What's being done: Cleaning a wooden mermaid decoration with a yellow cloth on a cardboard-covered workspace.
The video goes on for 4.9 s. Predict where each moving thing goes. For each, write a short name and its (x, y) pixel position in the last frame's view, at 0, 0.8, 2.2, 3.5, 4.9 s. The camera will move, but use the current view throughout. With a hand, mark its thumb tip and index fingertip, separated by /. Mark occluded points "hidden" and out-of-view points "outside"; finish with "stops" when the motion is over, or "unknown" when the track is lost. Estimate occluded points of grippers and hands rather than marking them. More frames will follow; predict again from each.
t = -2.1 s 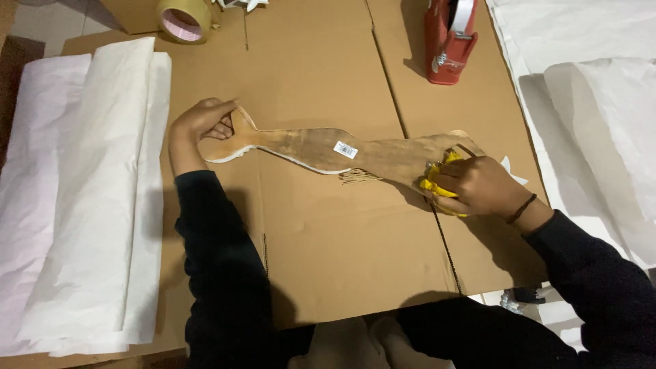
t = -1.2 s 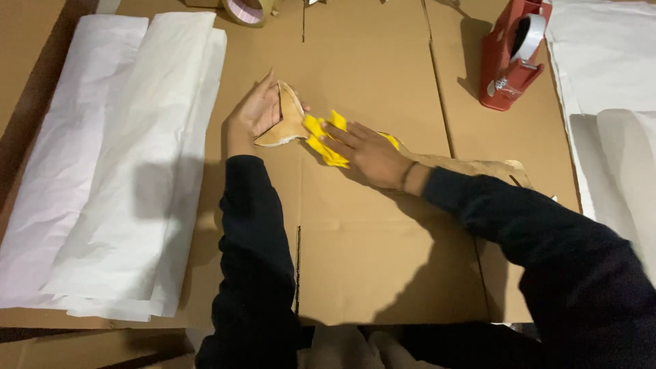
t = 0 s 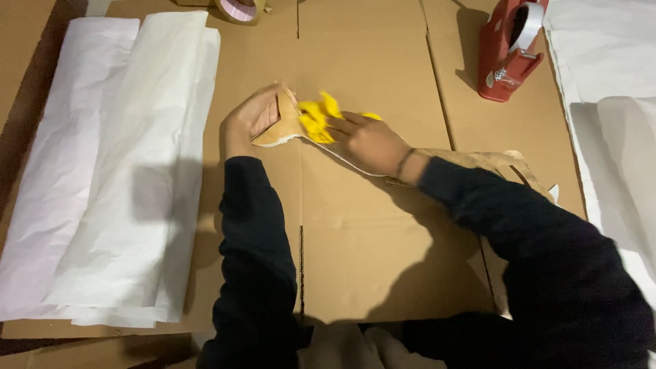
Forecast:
wooden mermaid decoration: (410, 159) (390, 157) (387, 158) stops
yellow cloth: (322, 118) (410, 158) (550, 151) (523, 162) (496, 140)
left hand: (287, 84)/(294, 86) (290, 110)/(288, 89) (285, 106)/(286, 90) stops
right hand: (333, 148)/(328, 135) (388, 148)/(389, 145) (574, 128)/(553, 138) (518, 152)/(524, 176) (503, 156)/(507, 135)

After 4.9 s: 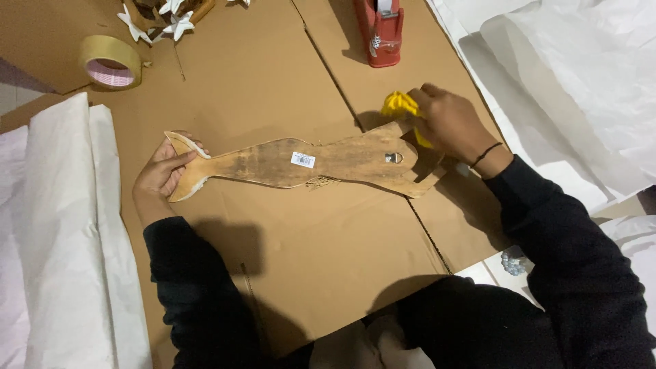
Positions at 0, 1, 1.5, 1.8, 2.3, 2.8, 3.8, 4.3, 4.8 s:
yellow cloth: (405, 110) (324, 166) (309, 204) (298, 188) (333, 188) (367, 188) (466, 152) (451, 132) (461, 132)
right hand: (417, 122)/(413, 100) (328, 188)/(310, 167) (323, 211)/(309, 192) (308, 200)/(303, 184) (335, 198)/(338, 183) (381, 202)/(387, 193) (480, 165)/(479, 144) (454, 131)/(458, 138) (456, 122)/(470, 140)

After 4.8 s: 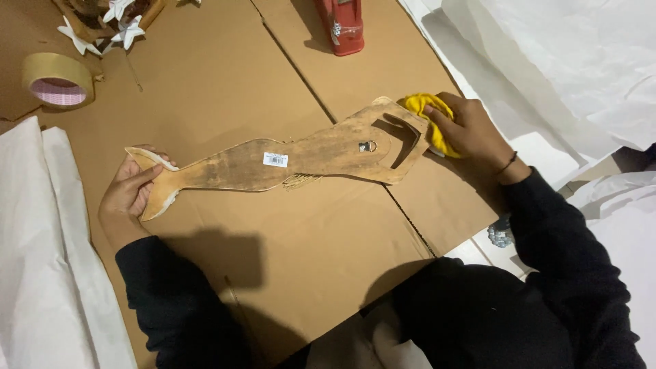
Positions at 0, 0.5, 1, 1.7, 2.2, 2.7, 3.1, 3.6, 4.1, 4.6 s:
wooden mermaid decoration: (291, 159) (285, 155) (285, 157) (286, 135) (288, 116) (305, 125) (293, 148) (291, 134) (289, 139) (288, 139)
yellow cloth: (432, 117) (465, 107) (467, 109) (492, 93) (491, 93) (478, 111) (456, 137) (451, 150) (456, 128) (429, 118)
left hand: (160, 169)/(152, 152) (161, 165)/(155, 146) (165, 168)/(146, 136) (143, 145)/(159, 153) (136, 138)/(158, 155) (161, 166)/(164, 184) (162, 154)/(161, 176) (174, 121)/(155, 156) (170, 121)/(156, 158) (166, 123)/(155, 159)
right hand: (425, 108)/(442, 124) (459, 138)/(467, 100) (485, 91)/(463, 92) (542, 54)/(484, 86) (498, 59)/(487, 84) (476, 77)/(471, 93) (448, 110)/(456, 138) (439, 133)/(465, 147) (450, 117)/(462, 107) (424, 101)/(447, 102)

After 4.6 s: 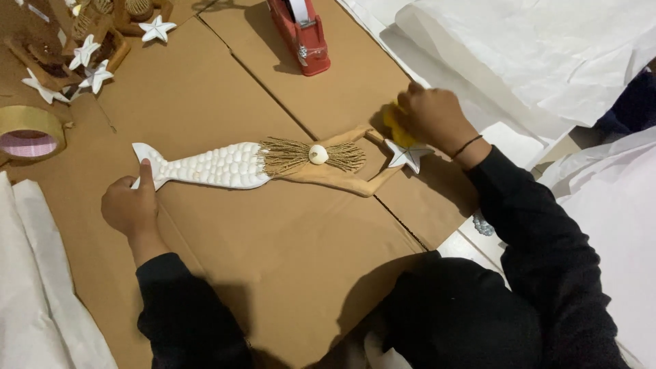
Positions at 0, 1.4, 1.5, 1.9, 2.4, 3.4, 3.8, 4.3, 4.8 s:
yellow cloth: (399, 125) (301, 159) (301, 159) (301, 159) (301, 159) (302, 160) (303, 161) (307, 156) (363, 103)
left hand: (144, 163)/(136, 200) (143, 163)/(149, 192) (142, 164)/(148, 192) (142, 163)/(148, 193) (142, 164)/(149, 192) (142, 165)/(148, 193) (141, 165)/(148, 193) (142, 164)/(148, 194) (141, 164)/(133, 199)
right hand: (392, 110)/(414, 109) (316, 165)/(298, 146) (314, 168)/(297, 147) (315, 167)/(299, 149) (316, 168)/(300, 150) (311, 168)/(306, 153) (306, 166)/(307, 149) (317, 155)/(318, 148) (390, 92)/(401, 76)

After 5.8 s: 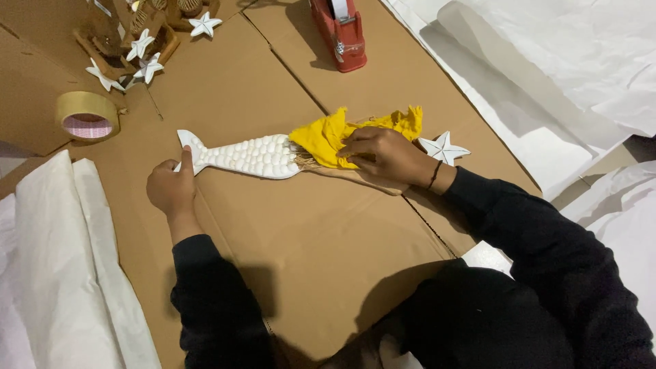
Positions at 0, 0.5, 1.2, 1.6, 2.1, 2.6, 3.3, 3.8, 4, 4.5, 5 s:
yellow cloth: (337, 137) (346, 129) (357, 125) (355, 125) (360, 117) (360, 118) stops
right hand: (348, 161)/(338, 156) (366, 121)/(359, 117) (350, 162)/(336, 148) (349, 155)/(342, 138) (376, 111)/(375, 98) (383, 126)/(362, 113) (347, 156)/(335, 149) (350, 159)/(338, 149) (350, 157)/(339, 146) (368, 126)/(363, 117) (349, 159)/(344, 148)

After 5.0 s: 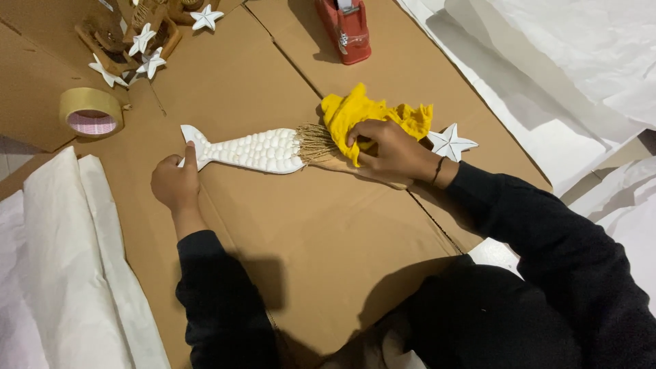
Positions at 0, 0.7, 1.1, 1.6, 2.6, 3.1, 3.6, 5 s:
yellow cloth: (364, 116) (365, 115) (366, 113) (361, 116) (364, 115) (365, 113) (366, 114) (356, 66)
right hand: (354, 153)/(348, 142) (359, 154)/(352, 144) (355, 154)/(352, 144) (362, 148)/(350, 142) (354, 151)/(347, 130) (351, 153)/(344, 138) (354, 153)/(347, 135) (387, 59)/(342, 10)

